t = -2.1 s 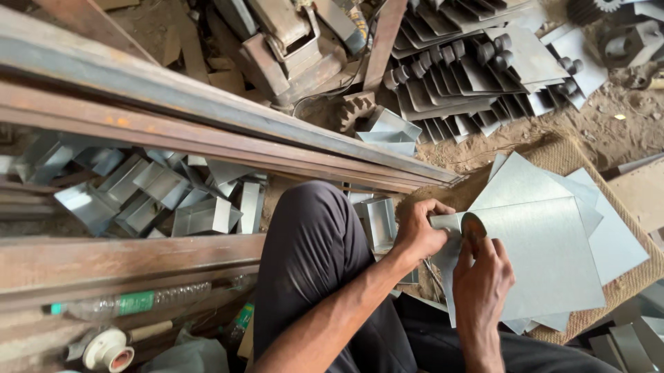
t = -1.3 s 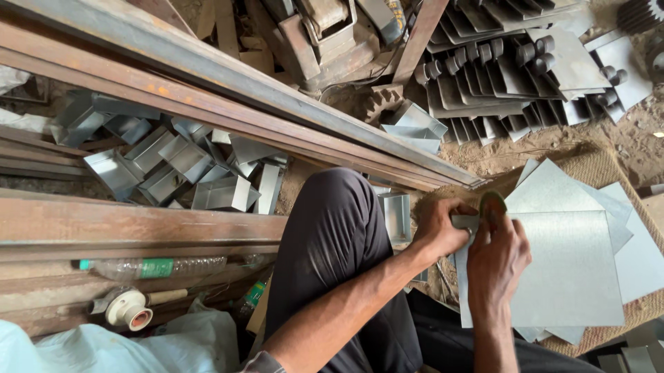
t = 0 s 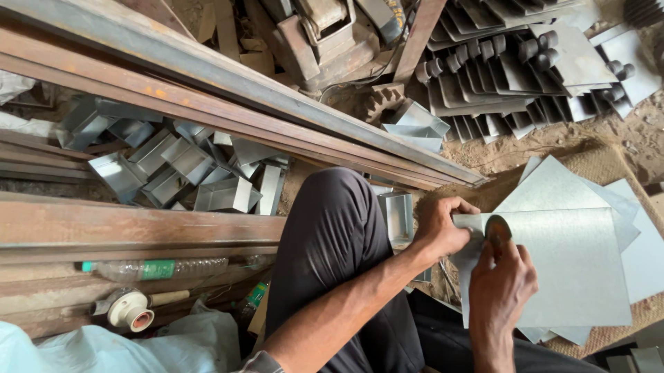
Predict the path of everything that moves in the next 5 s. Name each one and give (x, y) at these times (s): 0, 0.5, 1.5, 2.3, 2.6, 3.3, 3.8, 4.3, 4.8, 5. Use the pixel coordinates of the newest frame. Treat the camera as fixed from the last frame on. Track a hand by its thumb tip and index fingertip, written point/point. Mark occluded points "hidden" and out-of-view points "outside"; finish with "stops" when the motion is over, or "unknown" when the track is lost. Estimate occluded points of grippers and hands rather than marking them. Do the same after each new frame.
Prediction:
green and orange abrasive disc: (498, 234) (500, 235) (499, 210) (498, 230) (496, 218) (491, 198) outside (647, 311) (642, 317) (641, 313)
small square metal template: (468, 224) (469, 224) (471, 222) (470, 222) (468, 222) (459, 214) (455, 191) (458, 189) (460, 200) (467, 207)
scored rectangular metal sheet: (542, 268) (543, 269) (547, 268) (544, 266) (541, 267) (527, 259) (541, 263) (546, 258) (536, 254) (540, 254)
left hand: (466, 230)/(476, 214) (472, 229)/(477, 214) (471, 233)/(478, 217) (472, 231)/(474, 213) (474, 229)/(476, 214) (463, 223)/(467, 203) (452, 188)/(451, 186) (456, 187)/(457, 184) (461, 198)/(461, 195) (467, 204)/(469, 201)
right hand: (491, 245)/(499, 237) (492, 244)/(498, 239) (495, 221)/(502, 212) (492, 239)/(499, 233) (493, 230)/(500, 224) (494, 216)/(496, 206) (655, 314)/(656, 320) (641, 315)/(638, 310) (636, 321)/(642, 319) (636, 317)/(636, 312)

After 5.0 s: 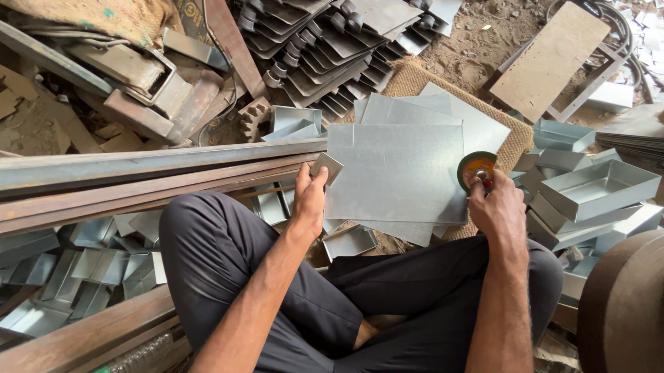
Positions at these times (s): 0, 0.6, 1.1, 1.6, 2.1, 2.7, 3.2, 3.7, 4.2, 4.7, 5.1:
green and orange abrasive disc: (480, 173) (482, 169) (473, 171) (470, 164) (477, 162) (477, 178) (488, 165) (486, 159) stops
small square metal template: (327, 169) (326, 172) (320, 174) (319, 177) (331, 178) (327, 159) (319, 180) (336, 184) (341, 191) stops
scored rectangular metal sheet: (395, 173) (397, 171) (391, 171) (391, 165) (399, 166) (396, 169) (405, 165) stops
left hand: (324, 167)/(326, 164) (325, 172)/(328, 170) (318, 171)/(320, 164) (316, 177)/(306, 175) (329, 180)/(319, 172) (326, 161)/(327, 162) (318, 182)/(319, 182) (326, 186)/(323, 179) (332, 189)/(329, 187) stops
right hand: (476, 179)/(480, 175) (480, 172)/(482, 170) (470, 175)/(472, 174) (466, 166)/(467, 163) (472, 164)/(472, 162) (475, 181)/(479, 180) (481, 168)/(480, 164) (481, 162)/(479, 158) (481, 163)/(480, 158) (482, 163)/(480, 159) (485, 160)/(482, 156)

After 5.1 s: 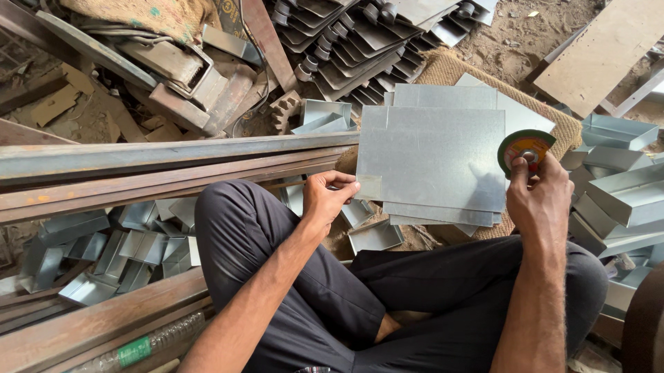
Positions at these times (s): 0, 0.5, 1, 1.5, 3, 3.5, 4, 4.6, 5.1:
green and orange abrasive disc: (526, 155) (527, 156) (530, 154) (443, 172) (380, 191) (386, 196) stops
scored rectangular metal sheet: (432, 157) (432, 159) (432, 159) (427, 152) (421, 153) stops
left hand: (359, 185)/(356, 181) (356, 180)/(357, 182) (362, 179)/(362, 184) (372, 190)/(359, 187) (374, 191)/(362, 196) stops
right hand: (521, 159)/(517, 154) (520, 159)/(515, 156) (520, 158)/(517, 158) (442, 172)/(452, 177) (378, 198)/(389, 200) (384, 204)/(395, 209) (383, 211)/(393, 209) (381, 201)/(392, 205) (382, 204)/(393, 208)

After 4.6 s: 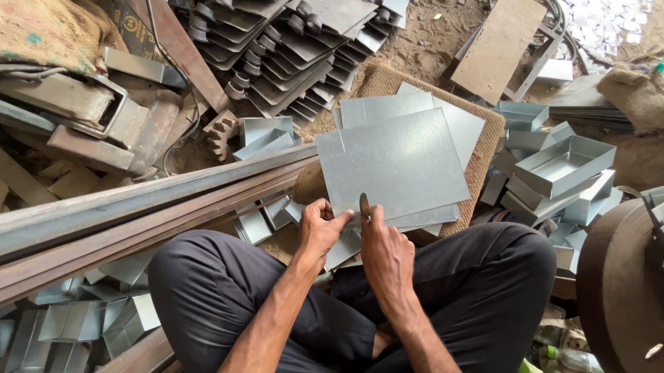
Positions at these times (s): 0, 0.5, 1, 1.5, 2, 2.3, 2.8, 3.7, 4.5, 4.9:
right hand: (365, 221)/(377, 223) (367, 224)/(379, 226) (363, 212)/(373, 213) (367, 216)/(379, 221) (373, 218)/(383, 219) (373, 218)/(384, 224) (372, 219)/(385, 221) (369, 203)/(380, 212) (366, 214)/(377, 214) (371, 225)/(382, 228)

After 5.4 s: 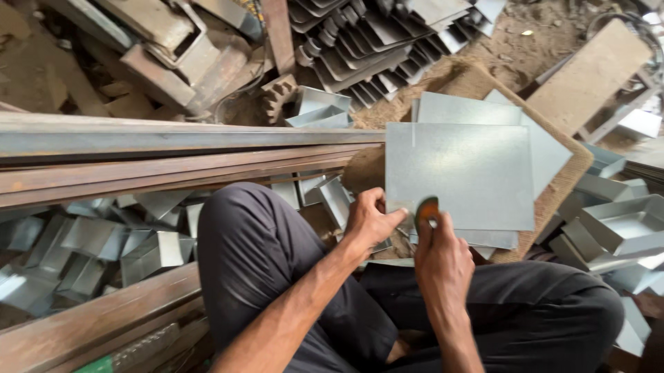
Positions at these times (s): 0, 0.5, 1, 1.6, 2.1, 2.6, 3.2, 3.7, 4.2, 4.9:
green and orange abrasive disc: (426, 216) (428, 208) (424, 199) (421, 193) (424, 200) (422, 197) (421, 197) (422, 200) (421, 199) (423, 214)
right hand: (426, 221)/(434, 227) (425, 211)/(433, 219) (423, 207)/(434, 207) (421, 204)/(430, 208) (422, 208)/(430, 215) (418, 208)/(427, 215) (419, 206)/(427, 214) (419, 209)/(429, 215) (420, 207)/(428, 214) (420, 223)/(429, 227)

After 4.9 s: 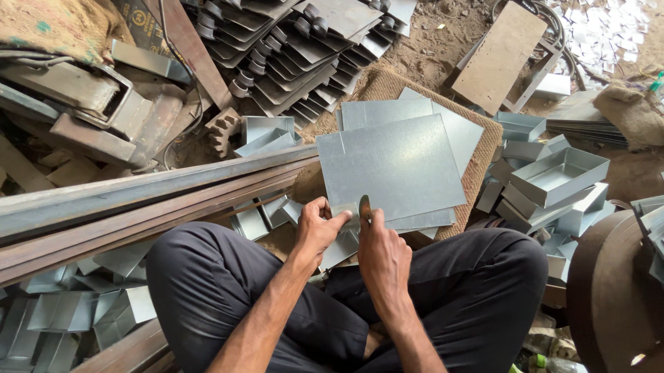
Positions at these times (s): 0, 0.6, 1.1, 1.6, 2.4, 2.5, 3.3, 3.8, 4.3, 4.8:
green and orange abrasive disc: (365, 212) (363, 206) (367, 203) (370, 204) (374, 215) (373, 211) (373, 212) (373, 207) (370, 202) (371, 200)
right hand: (364, 221)/(374, 223) (363, 216)/(372, 219) (366, 209)/(375, 214) (369, 209)/(379, 214) (371, 219)/(381, 223) (369, 217)/(379, 222) (372, 217)/(382, 224) (372, 211)/(382, 219) (368, 205)/(378, 213) (369, 203)/(378, 212)

